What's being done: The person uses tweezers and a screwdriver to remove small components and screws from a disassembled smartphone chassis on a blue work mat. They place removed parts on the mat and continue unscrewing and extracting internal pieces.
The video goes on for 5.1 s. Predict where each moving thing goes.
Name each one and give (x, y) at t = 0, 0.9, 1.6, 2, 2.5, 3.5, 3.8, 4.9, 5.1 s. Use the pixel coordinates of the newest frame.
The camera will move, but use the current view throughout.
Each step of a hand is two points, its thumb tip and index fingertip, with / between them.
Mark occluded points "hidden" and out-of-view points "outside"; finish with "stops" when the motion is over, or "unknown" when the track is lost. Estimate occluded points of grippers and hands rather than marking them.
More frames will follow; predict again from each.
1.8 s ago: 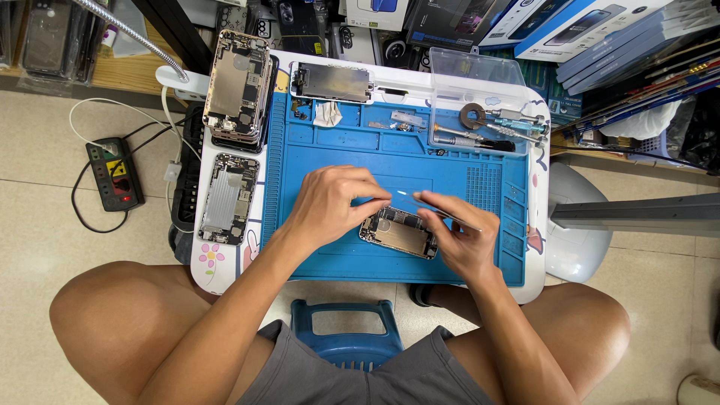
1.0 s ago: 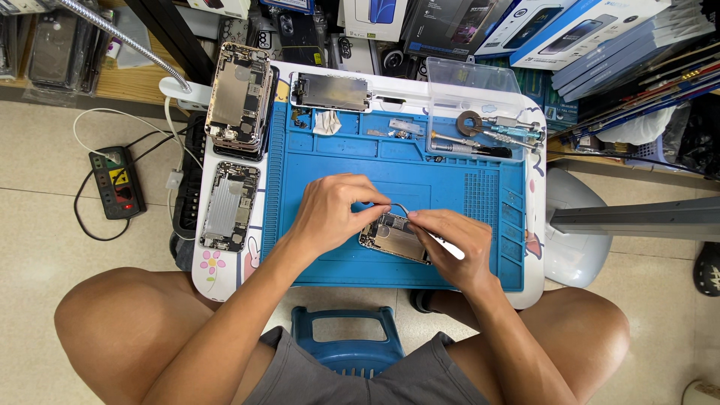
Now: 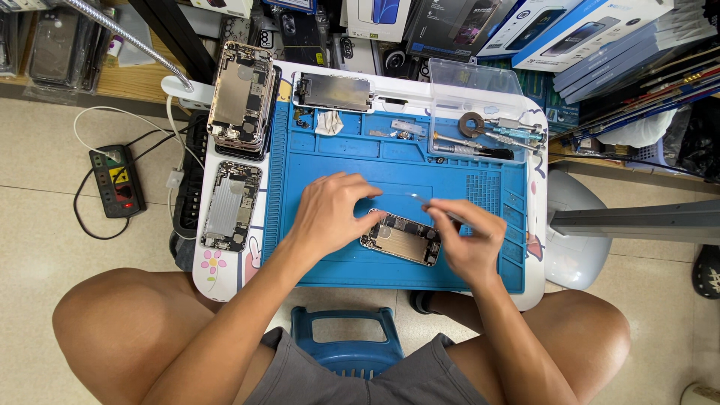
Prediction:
open gold smartphone chassis: (402, 237) (402, 237) (403, 237) (400, 236) (392, 245) (375, 238) stops
curved metal tweezers: (447, 213) (444, 181) (456, 179) (452, 216) (441, 250) (417, 225) (414, 235) (427, 213) (446, 194)
left hand: (379, 212)/(380, 196) (373, 236)/(357, 230) (371, 235)/(357, 230) (370, 234)/(360, 228) (372, 222)/(366, 212) (378, 211)/(379, 200) stops
right hand: (431, 206)/(426, 201) (430, 174)/(428, 168) (439, 173)/(435, 168) (441, 207)/(431, 206) (426, 243)/(421, 240) (405, 215)/(400, 208) (401, 222)/(395, 215) (415, 208)/(408, 203) (432, 190)/(425, 185)

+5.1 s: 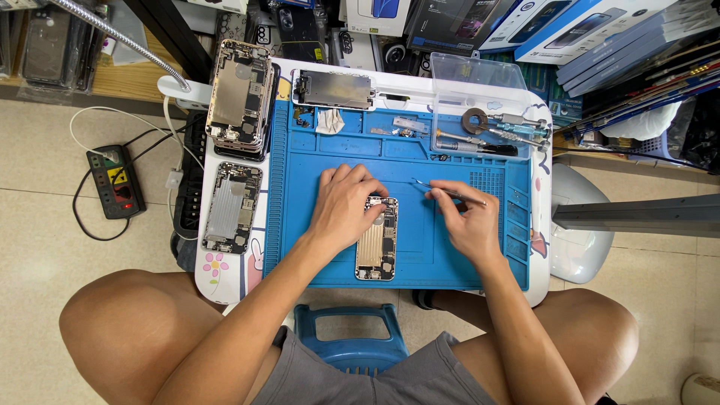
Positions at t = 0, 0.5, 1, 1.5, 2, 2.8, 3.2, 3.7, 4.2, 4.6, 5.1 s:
curved metal tweezers: (450, 194) (454, 178) (453, 182) (449, 180) (450, 181) (444, 182) stops
tiny silver metal bracket: (413, 183) (416, 170) stops
right hand: (436, 189)/(428, 185) (435, 176)/(428, 173) (435, 179)/(429, 175) (434, 176)/(429, 172) (434, 176)/(429, 170) (430, 175)/(430, 169) (429, 177)/(426, 175) stops

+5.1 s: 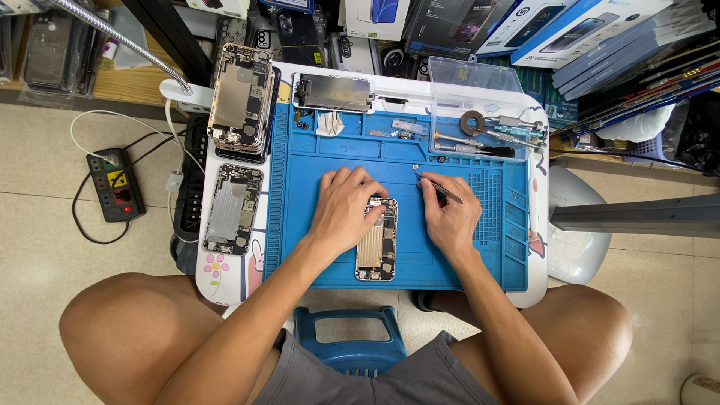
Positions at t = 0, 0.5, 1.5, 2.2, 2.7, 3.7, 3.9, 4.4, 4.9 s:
curved metal tweezers: (440, 188) (439, 188) (442, 186) (440, 187) (439, 196) (446, 208) (433, 219) (418, 222) (418, 223)
right hand: (426, 178)/(424, 176) (426, 179)/(424, 176) (430, 177)/(427, 174) (428, 178)/(425, 174) (419, 186)/(418, 179) (441, 211)/(433, 196) (422, 211)/(413, 202) (405, 216)/(401, 214) (402, 213)/(402, 215)

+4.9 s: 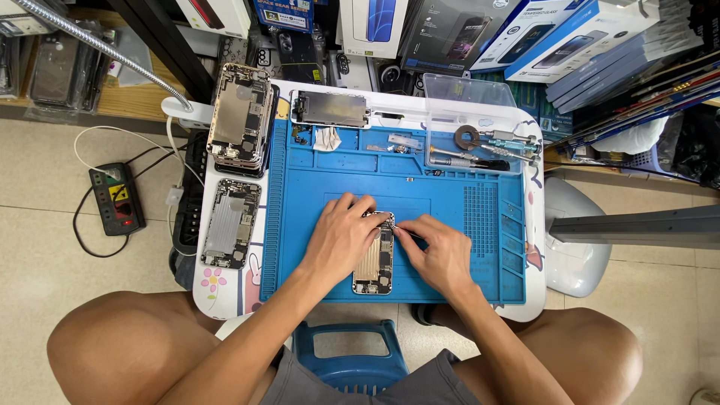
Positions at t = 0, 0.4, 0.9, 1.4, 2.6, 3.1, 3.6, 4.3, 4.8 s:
curved metal tweezers: (414, 235) (407, 237) (404, 240) (403, 240) (418, 221) stops

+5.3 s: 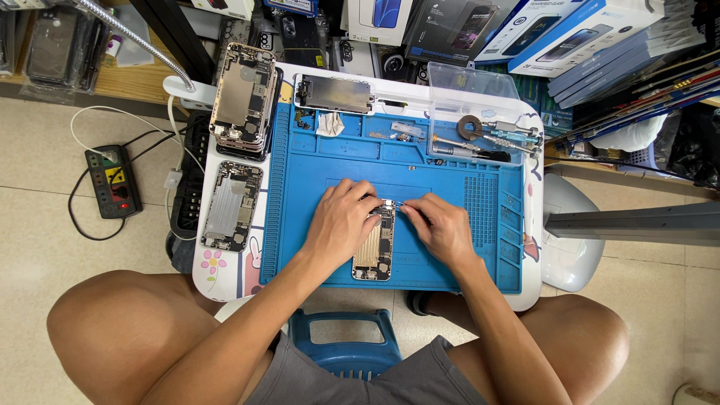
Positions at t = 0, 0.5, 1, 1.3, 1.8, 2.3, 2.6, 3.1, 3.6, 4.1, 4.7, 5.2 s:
curved metal tweezers: (416, 210) (425, 209) (435, 208) (428, 210) (425, 210) (432, 207) (439, 199) (429, 212) stops
small phone camera module: (389, 202) (396, 204) (411, 205) (405, 206) stops
left hand: (378, 218)/(379, 208) (376, 218)/(378, 207) (374, 218)/(380, 202) (381, 223)/(381, 200) (382, 224)/(380, 201) (382, 223)/(381, 201) (388, 227)/(391, 209) (391, 226)/(397, 215) stops
right hand: (405, 207)/(403, 207) (412, 205)/(410, 206) (430, 205)/(432, 206) (420, 206)/(423, 208) (416, 207)/(419, 207) (419, 205)/(420, 201) (436, 204)/(437, 189) (422, 209)/(418, 206) stops

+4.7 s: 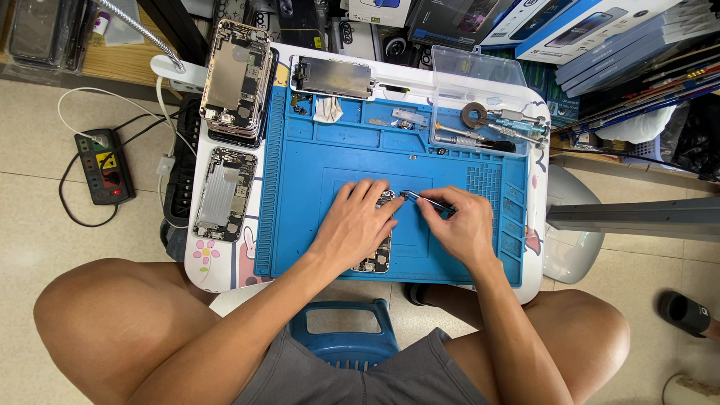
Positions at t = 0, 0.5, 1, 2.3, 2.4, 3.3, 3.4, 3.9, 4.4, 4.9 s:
curved metal tweezers: (431, 202) (431, 202) (448, 188) (481, 172) (477, 171) (454, 184) stops
right hand: (424, 199)/(419, 196) (423, 198)/(419, 196) (439, 182)/(435, 178) (456, 170)/(458, 166) (452, 172)/(455, 172) (436, 169)/(438, 176) stops

